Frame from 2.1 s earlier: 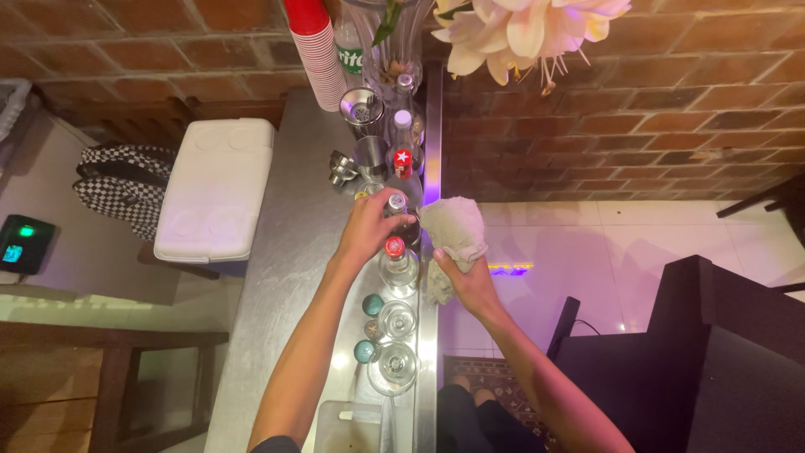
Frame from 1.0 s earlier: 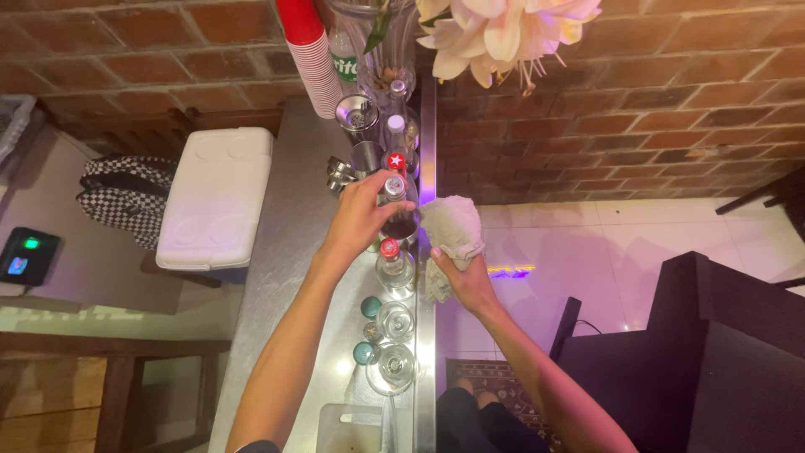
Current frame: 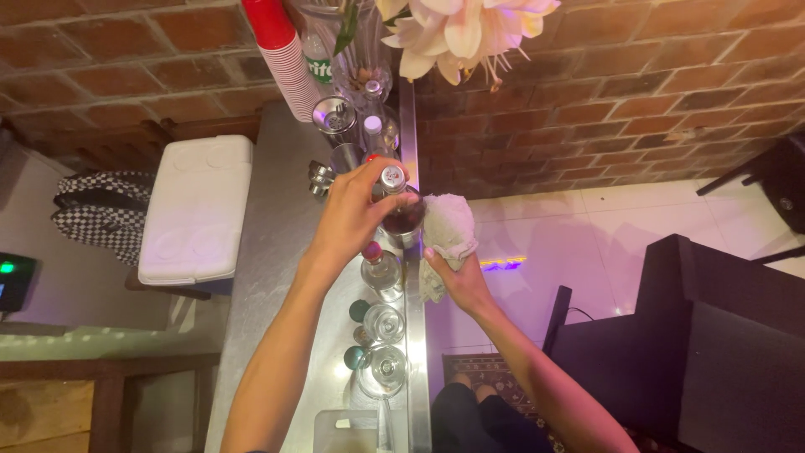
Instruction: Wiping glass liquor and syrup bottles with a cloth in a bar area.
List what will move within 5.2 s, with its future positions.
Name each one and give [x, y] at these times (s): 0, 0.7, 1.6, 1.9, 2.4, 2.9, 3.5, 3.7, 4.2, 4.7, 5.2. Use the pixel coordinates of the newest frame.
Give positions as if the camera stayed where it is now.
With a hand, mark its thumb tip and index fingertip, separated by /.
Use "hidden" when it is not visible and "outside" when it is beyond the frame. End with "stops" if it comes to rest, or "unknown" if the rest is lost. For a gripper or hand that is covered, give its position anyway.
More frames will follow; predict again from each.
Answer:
grenadine syrup bottle with silver cap: [400, 210] [451, 221] [543, 271] [554, 279] [525, 284] [506, 252] [524, 277] [508, 255] [525, 284] [547, 283] [530, 265]
white wiping cloth: [448, 233] [487, 230] [565, 255] [578, 262] [591, 252] [535, 284] [559, 267] [536, 306] [568, 274] [603, 253] [566, 280]
left hand: [415, 199]/[402, 172] [469, 210]/[455, 183] [535, 306]/[510, 226] [540, 338]/[521, 272] [533, 329]/[518, 278] [503, 283]/[497, 258] [521, 306]/[512, 269] [508, 290]/[500, 263] [505, 299]/[524, 287] [550, 334]/[521, 284] [524, 308]/[522, 279]
right hand: [428, 251]/[438, 215] [439, 254]/[467, 201] [534, 245]/[544, 235] [555, 246]/[564, 231] [573, 268]/[572, 258] [505, 317]/[503, 292] [541, 270]/[533, 263] [519, 315]/[510, 313] [545, 280]/[540, 269] [578, 233]/[575, 227] [535, 286]/[533, 283]

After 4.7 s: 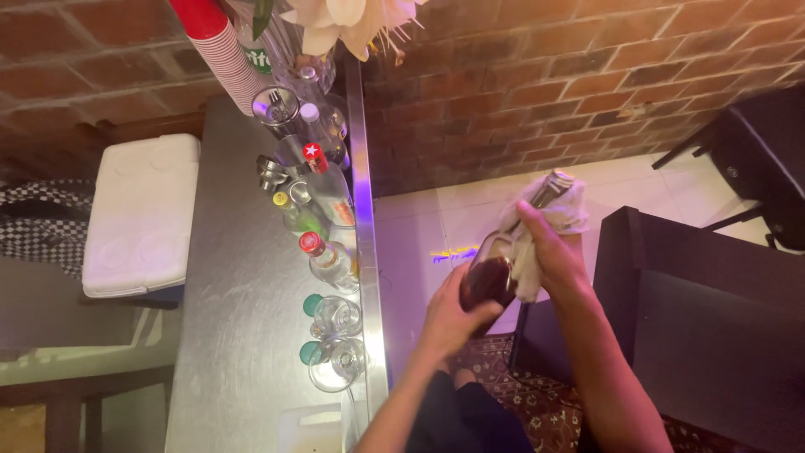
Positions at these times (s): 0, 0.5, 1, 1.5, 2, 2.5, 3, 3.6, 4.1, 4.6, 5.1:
grenadine syrup bottle with silver cap: [499, 258] [484, 242] [489, 230] [493, 243] [476, 241] [483, 264] [481, 250] [457, 224] [464, 243] [444, 243] [440, 236]
white wiping cloth: [548, 224] [519, 255] [498, 310] [510, 293] [505, 281] [518, 211] [511, 205] [492, 285] [484, 315] [507, 244] [483, 267]
left hand: [504, 307]/[477, 261] [477, 284]/[478, 257] [466, 269]/[469, 245] [454, 267]/[475, 242] [469, 273]/[460, 245] [456, 271]/[482, 263] [470, 265]/[475, 255] [444, 244]/[450, 225] [451, 272]/[453, 235] [425, 264]/[436, 233] [430, 265]/[419, 229]
right hand: [524, 206]/[522, 201] [491, 263]/[490, 260] [467, 316]/[479, 292] [487, 301]/[479, 271] [478, 292]/[492, 263] [490, 225]/[480, 199] [491, 210]/[490, 193] [481, 283]/[475, 275] [498, 257]/[469, 248] [510, 231]/[496, 225] [439, 306]/[442, 243]

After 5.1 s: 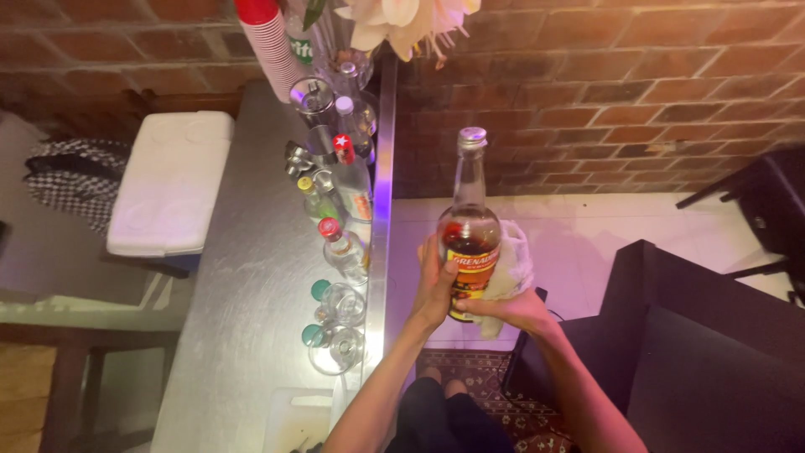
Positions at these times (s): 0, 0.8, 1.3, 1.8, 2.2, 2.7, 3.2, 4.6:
grenadine syrup bottle with silver cap: [469, 237] [445, 243] [427, 231] [402, 199] [375, 174] [354, 159] [341, 161] [343, 184]
white wiping cloth: [508, 273] [484, 268] [467, 256] [465, 230] [463, 217] [451, 213] [448, 216] [452, 220]
left hand: [457, 263]/[449, 228] [453, 204]/[439, 193] [435, 202]/[421, 188] [408, 169]/[397, 148] [376, 141]/[370, 123] [354, 133]/[348, 113] [338, 138]/[332, 121] [343, 173]/[339, 157]
right hand: [460, 305]/[470, 245] [438, 299]/[451, 252] [417, 279]/[433, 238] [426, 251]/[447, 210] [424, 237]/[438, 210] [415, 233]/[428, 213] [412, 237]/[424, 217] [418, 240]/[429, 224]

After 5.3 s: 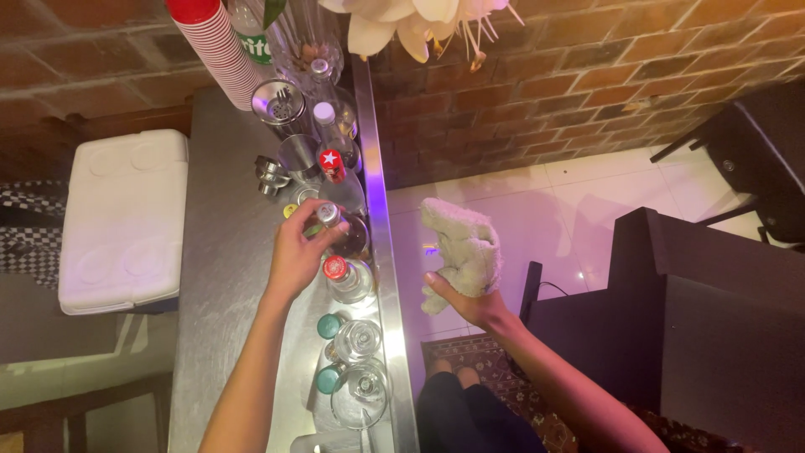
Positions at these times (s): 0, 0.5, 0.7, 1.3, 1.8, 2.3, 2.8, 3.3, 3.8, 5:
frosted vodka bottle with red star cap: [342, 187] [342, 187] [342, 187] [352, 186] [357, 187] [351, 185] [344, 178] [336, 171] [338, 170] [498, 229]
white wiping cloth: [462, 249] [463, 249] [470, 246] [473, 244] [467, 242] [464, 238] [462, 237] [455, 238] [457, 234] [500, 226]
left hand: [344, 228]/[339, 213] [346, 233]/[340, 212] [326, 196]/[314, 182] [351, 182]/[337, 171] [354, 179]/[341, 165] [353, 176]/[338, 162] [347, 164]/[333, 149] [336, 151]/[324, 134] [337, 146]/[325, 130] [506, 203]/[488, 175]
right hand: [429, 279]/[437, 257] [431, 278]/[438, 251] [436, 274]/[446, 251] [438, 273]/[446, 245] [432, 270]/[442, 246] [428, 266]/[439, 240] [427, 265]/[438, 237] [421, 266]/[434, 231] [422, 264]/[433, 234] [457, 244]/[464, 235]

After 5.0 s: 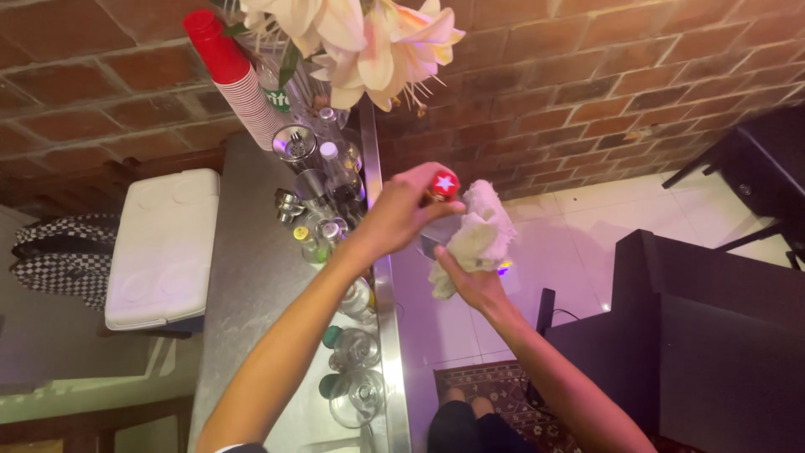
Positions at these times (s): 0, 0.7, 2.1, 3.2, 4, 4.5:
frosted vodka bottle with red star cap: [441, 223] [510, 263] [525, 242] [487, 249] [516, 254] [542, 267]
white wiping cloth: [478, 235] [533, 255] [550, 276] [524, 314] [550, 284] [587, 233]
left hand: [463, 208]/[450, 187] [542, 259]/[527, 233] [503, 279]/[514, 256] [473, 275]/[495, 264] [529, 281]/[494, 260] [541, 290]/[531, 260]
right hand: [440, 252]/[448, 245] [489, 248]/[498, 235] [506, 307]/[515, 293] [499, 344]/[499, 328] [535, 291]/[525, 274] [589, 216]/[554, 212]

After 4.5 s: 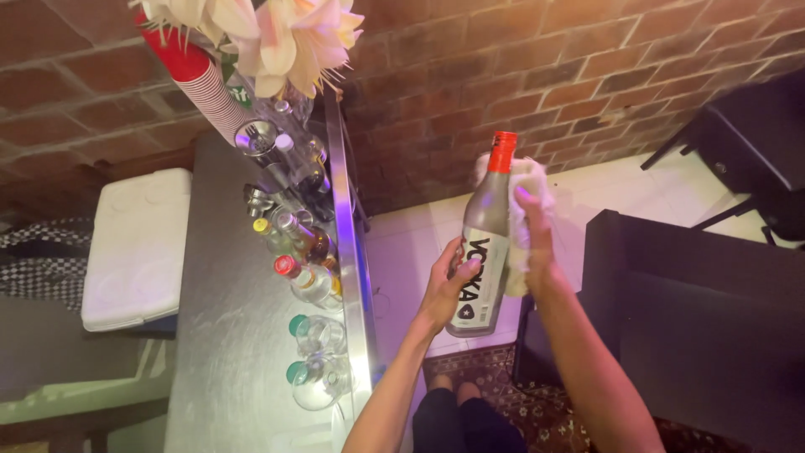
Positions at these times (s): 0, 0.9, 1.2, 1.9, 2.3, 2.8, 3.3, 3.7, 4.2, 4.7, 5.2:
frosted vodka bottle with red star cap: [484, 242] [441, 217] [462, 246] [452, 241] [467, 267] [460, 243] [436, 221] [448, 221] [437, 237] [442, 253] [497, 254]
white wiping cloth: [526, 208] [472, 266] [493, 201] [491, 244] [539, 190] [497, 201] [476, 292] [489, 295] [484, 291] [496, 278] [545, 256]
left hand: [478, 261]/[475, 236] [441, 239]/[431, 221] [459, 258]/[441, 233] [466, 264]/[444, 226] [479, 292]/[456, 249] [467, 269]/[450, 231] [440, 241]/[418, 212] [459, 265]/[433, 216] [471, 268]/[419, 220] [468, 282]/[427, 230] [519, 292]/[490, 237]
right hand: [524, 191]/[497, 190] [443, 294]/[448, 272] [460, 224]/[462, 205] [472, 247]/[470, 237] [535, 170]/[536, 163] [480, 213]/[486, 196] [461, 294]/[458, 281] [456, 319]/[461, 281] [458, 315]/[466, 270] [487, 275]/[484, 251] [531, 251]/[532, 232]

